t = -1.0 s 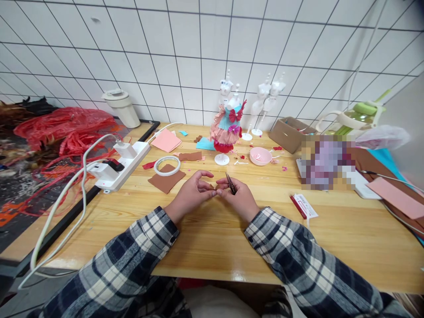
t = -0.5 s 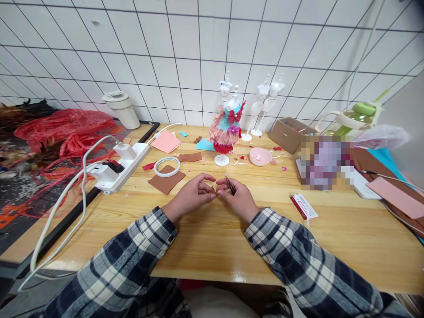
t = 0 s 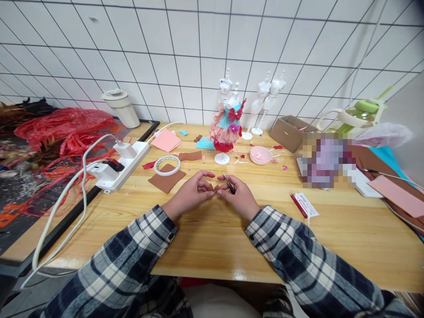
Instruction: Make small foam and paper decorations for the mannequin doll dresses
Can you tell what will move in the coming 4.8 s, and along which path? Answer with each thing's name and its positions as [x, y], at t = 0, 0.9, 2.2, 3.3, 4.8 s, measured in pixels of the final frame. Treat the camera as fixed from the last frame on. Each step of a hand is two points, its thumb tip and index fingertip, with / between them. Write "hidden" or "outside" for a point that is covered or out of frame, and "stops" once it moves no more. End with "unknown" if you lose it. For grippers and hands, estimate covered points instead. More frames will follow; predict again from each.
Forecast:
small dark thread snips: [229, 184] [225, 182] [227, 186] hidden [219, 192]
left hand: [218, 195]/[214, 179] [211, 183]/[202, 175] [217, 192]/[212, 177] [213, 185]/[207, 175] [209, 182]/[203, 173]
right hand: [217, 192]/[219, 180] [218, 187]/[217, 192] [217, 192]/[218, 194] unknown

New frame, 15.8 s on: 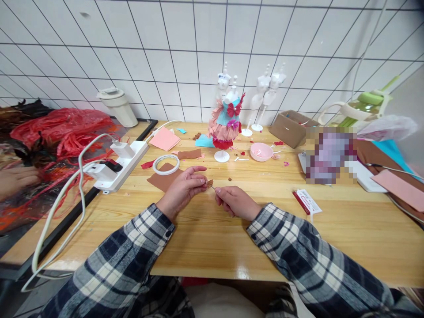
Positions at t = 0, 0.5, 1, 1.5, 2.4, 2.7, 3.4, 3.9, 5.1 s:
small dark thread snips: [217, 193] [217, 194] [222, 183] [226, 184] [227, 182] [226, 185] [230, 182] [223, 201] [219, 192]
small brown foam cutout: [209, 183] [210, 183] [209, 182] [213, 186] [216, 185] [216, 187] [213, 181] [206, 175] [211, 179]
left hand: [206, 182]/[205, 170] [206, 182]/[206, 171] [205, 181]/[204, 170] [213, 186]/[209, 172] [217, 190]/[215, 182] [217, 192]/[216, 186] [214, 187]/[211, 182] [208, 181]/[206, 177] [211, 183]/[207, 178]
right hand: [214, 189]/[220, 204] [213, 189]/[219, 205] [219, 184]/[222, 196] [217, 190]/[218, 193] [219, 187]/[220, 190] [219, 190]/[219, 192] [221, 184]/[219, 187] [219, 186]/[214, 199] [217, 186]/[219, 200]

